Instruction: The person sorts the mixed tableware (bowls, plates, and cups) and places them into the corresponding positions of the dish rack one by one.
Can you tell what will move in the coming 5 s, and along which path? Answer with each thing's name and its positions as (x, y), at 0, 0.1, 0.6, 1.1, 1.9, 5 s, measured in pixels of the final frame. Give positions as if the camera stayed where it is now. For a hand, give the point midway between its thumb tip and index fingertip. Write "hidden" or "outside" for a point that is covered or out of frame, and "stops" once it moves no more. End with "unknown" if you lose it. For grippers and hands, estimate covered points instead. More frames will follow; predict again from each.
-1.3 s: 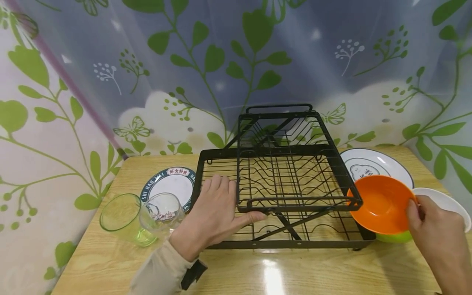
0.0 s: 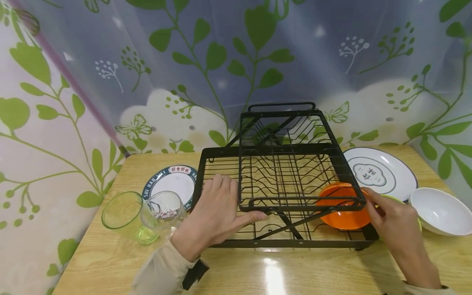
orange bowl: (344, 206) (342, 207) (332, 205) (329, 214) stops
right hand: (361, 192) (359, 193) (345, 199) (341, 201) (340, 199) unknown

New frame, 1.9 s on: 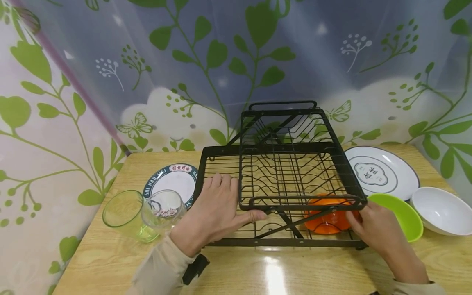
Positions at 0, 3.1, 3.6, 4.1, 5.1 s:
green bowl: (398, 215) hidden hidden (394, 195) (360, 178)

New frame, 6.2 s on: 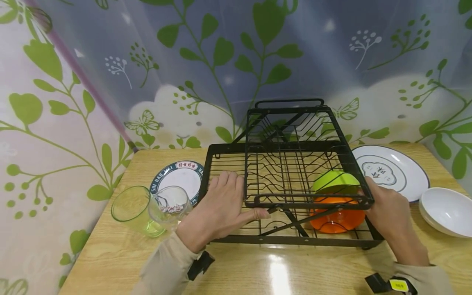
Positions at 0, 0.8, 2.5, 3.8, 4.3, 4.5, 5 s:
white bowl: (449, 213) (449, 213) (449, 213) hidden hidden hidden (416, 183)
right hand: (355, 184) (348, 190) (359, 185) unknown

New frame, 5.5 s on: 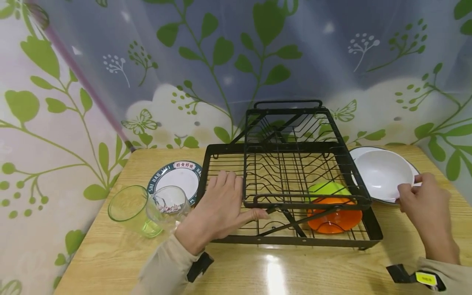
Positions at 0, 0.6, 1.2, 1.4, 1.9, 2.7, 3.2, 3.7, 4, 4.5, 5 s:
white bowl: (383, 175) (371, 170) (360, 172) (355, 175) (342, 175) (327, 179) stops
right hand: (402, 184) (388, 176) (379, 176) (374, 177) (365, 178) (338, 176) (344, 183) (344, 183) (352, 181) (390, 188) unknown

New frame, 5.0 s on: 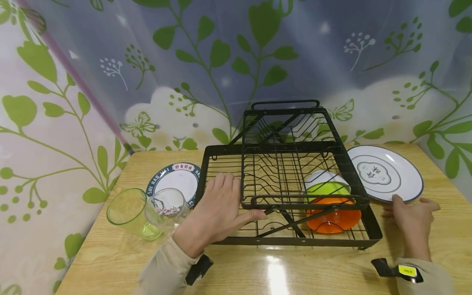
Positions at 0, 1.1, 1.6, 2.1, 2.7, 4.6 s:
white plate with thin blue rim: hidden (382, 177) (384, 177) (391, 172) (399, 159) hidden

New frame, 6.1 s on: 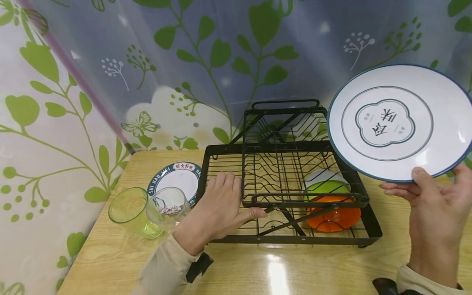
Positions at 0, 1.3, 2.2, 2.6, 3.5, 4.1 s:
white plate with thin blue rim: (396, 123) (384, 114) (362, 113) (350, 113) (323, 129) (311, 141)
right hand: (418, 156) (410, 152) (392, 148) (383, 147) (367, 149) (358, 151)

